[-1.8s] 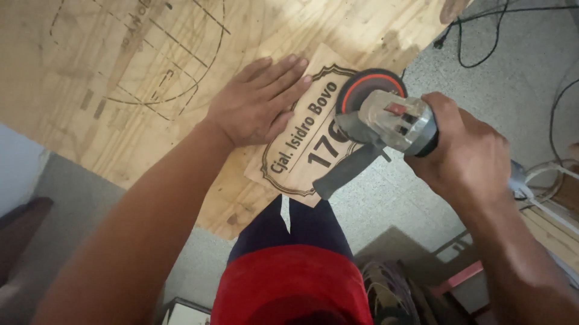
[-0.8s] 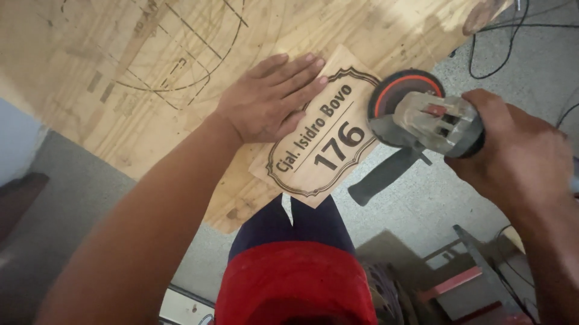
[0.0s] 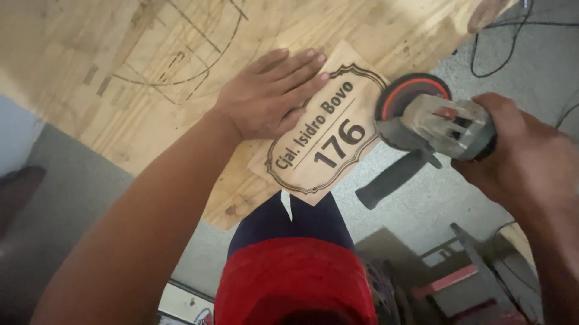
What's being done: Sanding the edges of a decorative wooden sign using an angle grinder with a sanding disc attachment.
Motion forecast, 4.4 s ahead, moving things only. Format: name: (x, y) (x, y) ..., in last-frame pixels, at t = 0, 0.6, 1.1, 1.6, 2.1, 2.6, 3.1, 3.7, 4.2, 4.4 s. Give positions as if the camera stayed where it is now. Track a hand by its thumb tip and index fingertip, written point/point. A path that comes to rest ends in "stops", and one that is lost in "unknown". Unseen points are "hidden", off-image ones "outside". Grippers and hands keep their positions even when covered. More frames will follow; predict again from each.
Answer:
angle grinder with sanding disc: (449, 127) (440, 121) (439, 158) (440, 144) (441, 149) (440, 139) (437, 129) (439, 126) (429, 113) (437, 115)
right hand: (454, 157)/(475, 101) (446, 150)/(466, 98) (446, 183)/(465, 138) (444, 170)/(468, 120) (445, 175)/(465, 125) (445, 163)/(469, 118) (443, 152)/(463, 109) (448, 154)/(458, 98) (441, 142)/(451, 84) (454, 150)/(465, 92)

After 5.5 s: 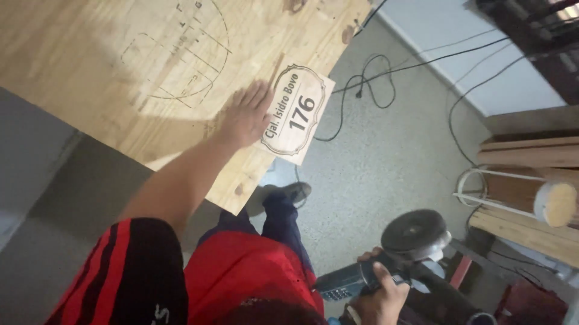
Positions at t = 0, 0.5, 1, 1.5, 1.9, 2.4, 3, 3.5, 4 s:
engraved wooden address sign: (293, 111) (284, 126) (284, 126) (283, 131) (281, 128) (278, 125) (266, 140) (254, 136) (271, 128)
angle grinder with sanding disc: (398, 262) (388, 320) (395, 257) (437, 217) (428, 193) (397, 160) (413, 96) (389, 133) (359, 162)
left hand: (273, 117)/(273, 92) (208, 237)/(222, 229) (233, 235)/(233, 241) (285, 187)/(283, 188) (281, 177)/(279, 173) (267, 172)/(273, 170) (279, 157)/(262, 155) (243, 108)/(245, 99) (279, 116)/(284, 103)
right hand: (373, 265)/(382, 256) (364, 301)/(369, 286) (372, 259)/(377, 248) (416, 221)/(415, 211) (410, 204)/(408, 193) (382, 177)/(383, 167) (406, 117)/(408, 102) (389, 153)/(397, 124) (368, 179)/(377, 157)

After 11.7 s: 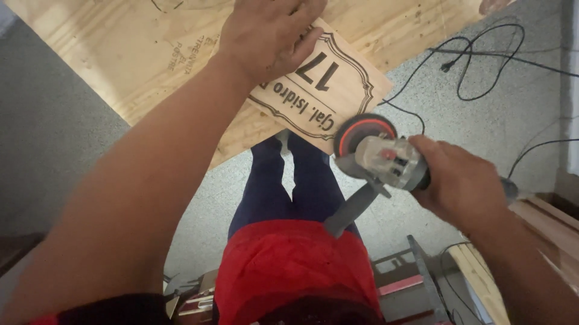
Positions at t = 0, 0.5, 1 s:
angle grinder with sanding disc: (393, 163) (396, 155) (369, 168)
left hand: (318, 29)/outside (316, 27)/outside (316, 31)/(313, 12)
right hand: (414, 187)/(411, 145) (417, 183)/(413, 148) (392, 195)/(390, 149)

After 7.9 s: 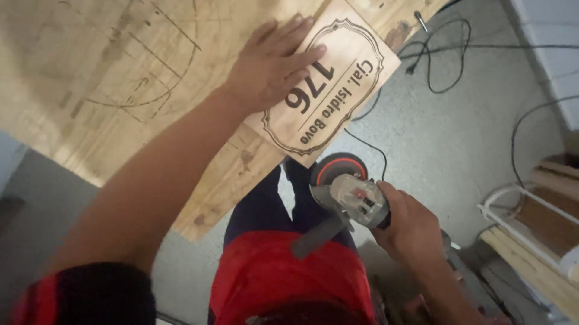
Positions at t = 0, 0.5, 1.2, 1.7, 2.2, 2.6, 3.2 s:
angle grinder with sanding disc: (359, 200) (344, 183) (345, 177) (332, 183) (326, 183) (326, 179) (343, 155)
left hand: (307, 69)/(323, 49) (306, 64)/(320, 44) (304, 64)/(321, 40) stops
right hand: (371, 227)/(381, 185) (361, 203)/(362, 166) (365, 196)/(359, 172) (356, 208)/(348, 173) (351, 202)/(341, 170) (358, 200)/(341, 163) (354, 180)/(355, 153)

